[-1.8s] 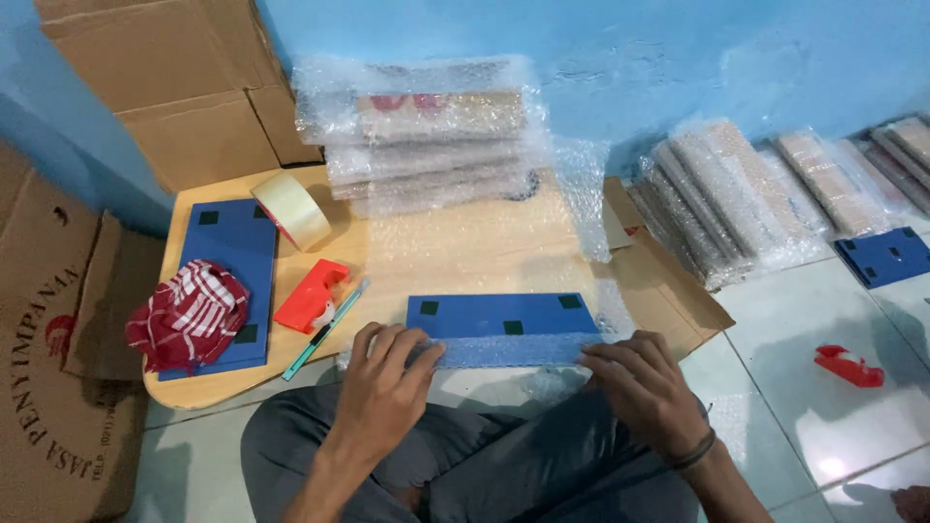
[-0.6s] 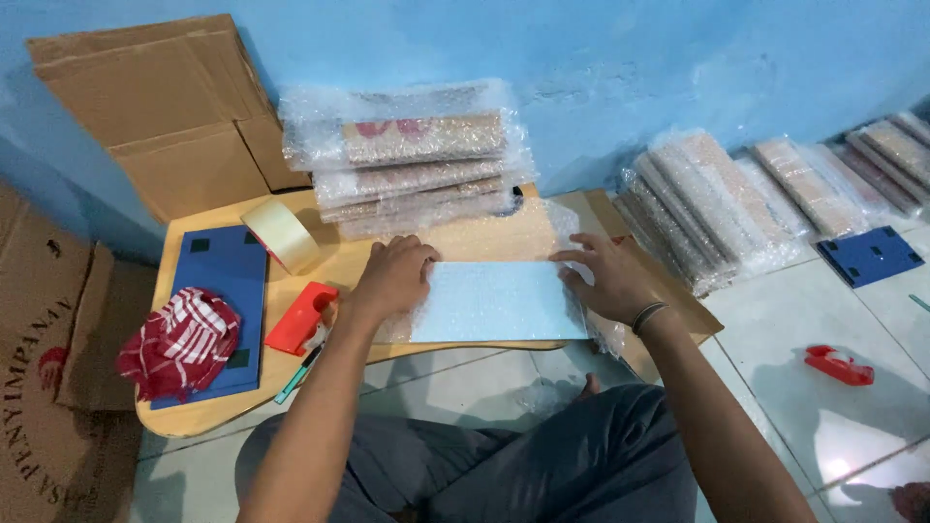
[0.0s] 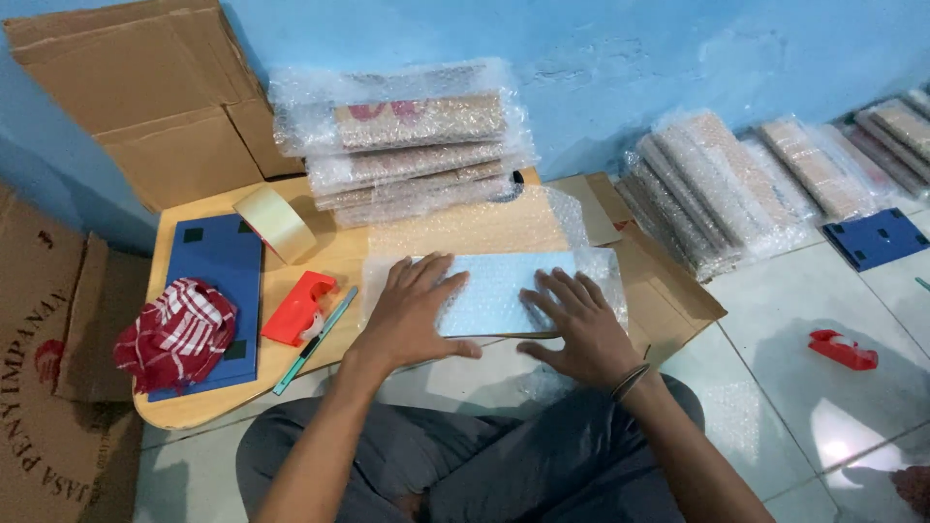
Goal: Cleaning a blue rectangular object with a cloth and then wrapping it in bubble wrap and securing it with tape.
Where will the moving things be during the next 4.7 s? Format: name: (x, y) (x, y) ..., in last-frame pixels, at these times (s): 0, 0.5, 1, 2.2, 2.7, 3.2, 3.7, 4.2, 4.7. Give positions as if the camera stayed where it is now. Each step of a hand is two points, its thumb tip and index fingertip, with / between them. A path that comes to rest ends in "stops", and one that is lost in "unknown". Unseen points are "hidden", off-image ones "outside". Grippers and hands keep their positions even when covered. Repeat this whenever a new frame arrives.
blue rectangular board with a pale face: (503, 293) (498, 336) (500, 334) (490, 274) (493, 273) (501, 285) (500, 288) (497, 284) (503, 266)
clear bubble wrap sheet: (491, 270) (479, 300) (488, 299) (490, 274) (492, 273) (498, 285) (497, 292) (494, 284) (499, 266)
left hand: (486, 357)/(464, 280) (437, 389)/(451, 333) (418, 365)/(425, 339) (406, 254)/(404, 241) (446, 242)/(433, 215) (490, 343)/(467, 257) (481, 318)/(464, 259) (470, 302)/(466, 245) (450, 272)/(461, 259)
right hand: (520, 349)/(522, 294) (554, 369)/(534, 341) (596, 356)/(576, 328) (578, 271)/(609, 243) (586, 274)/(599, 277) (593, 284)/(613, 271) (592, 289)/(607, 271) (596, 285)/(609, 257) (614, 308)/(628, 242)

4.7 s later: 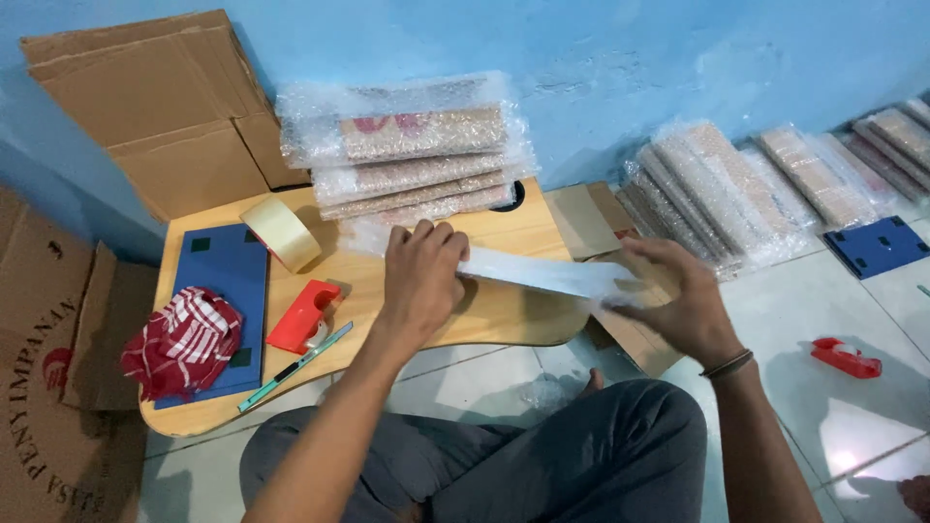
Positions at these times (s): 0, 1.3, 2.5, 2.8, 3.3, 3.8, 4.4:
blue rectangular board with a pale face: (501, 267) (480, 288) stops
clear bubble wrap sheet: (497, 267) (483, 289) stops
red tape dispenser: (305, 317) (305, 317) (314, 312) (322, 309) (399, 330) (438, 357) (454, 373)
left hand: (449, 274)/(459, 261) (465, 324)/(466, 314) (327, 339)/(303, 298) (337, 336)/(312, 294) (412, 370)/(391, 311) (451, 393)/(439, 338) (452, 415)/(453, 358)
right hand: (611, 307)/(624, 242) (495, 324)/(503, 312) (502, 322)/(509, 313) (498, 315)/(505, 314) (494, 347)/(508, 314) (467, 378)/(459, 344) (496, 398)/(492, 381)

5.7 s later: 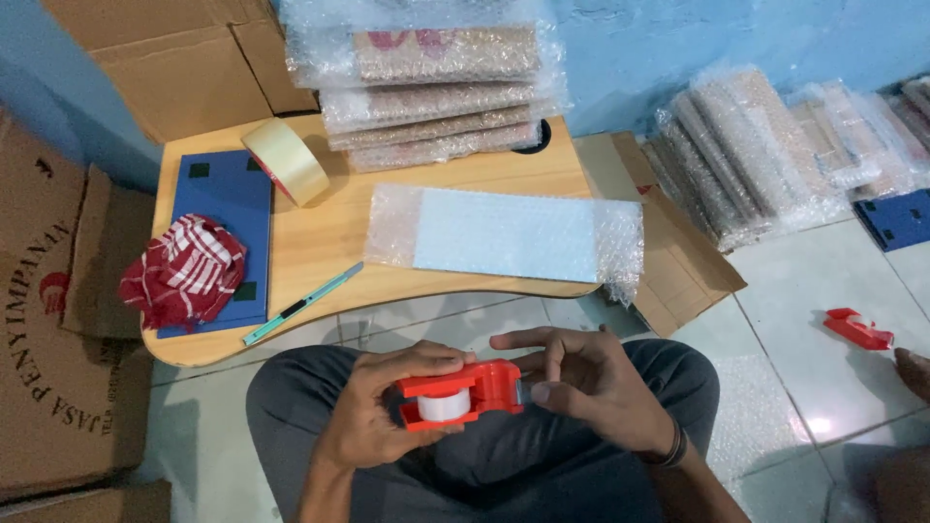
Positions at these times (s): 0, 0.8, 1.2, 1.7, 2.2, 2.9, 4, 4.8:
red tape dispenser: (459, 395) (466, 392) (465, 392) (383, 360) (262, 269) (321, 240) stops
left hand: (458, 435)/(460, 371) (464, 439)/(465, 362) (466, 439)/(467, 364) (390, 405)/(375, 331) (287, 284)/(245, 260) (366, 270)/(340, 250) (476, 286)/(489, 277) (474, 294)/(491, 282)
right hand: (534, 393)/(561, 389) (528, 390)/(560, 389) (530, 391)/(554, 391) (585, 345)/(586, 357) (575, 371)/(569, 334) (554, 378)/(555, 334) (562, 287)/(554, 290) (556, 268)/(554, 283)

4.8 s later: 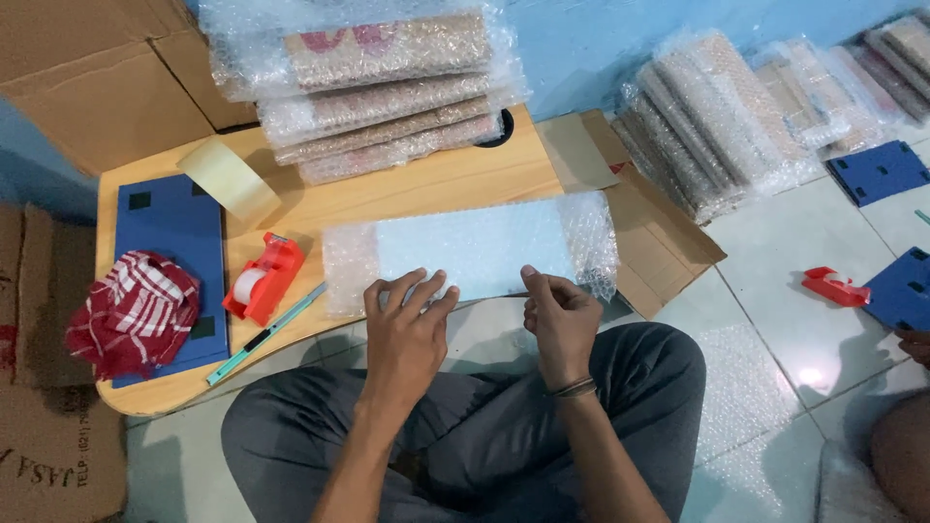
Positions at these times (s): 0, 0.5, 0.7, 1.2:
right hand: (529, 269)/(529, 284) (531, 275)/(533, 293) (529, 278)/(534, 299) (529, 310)/(528, 311)

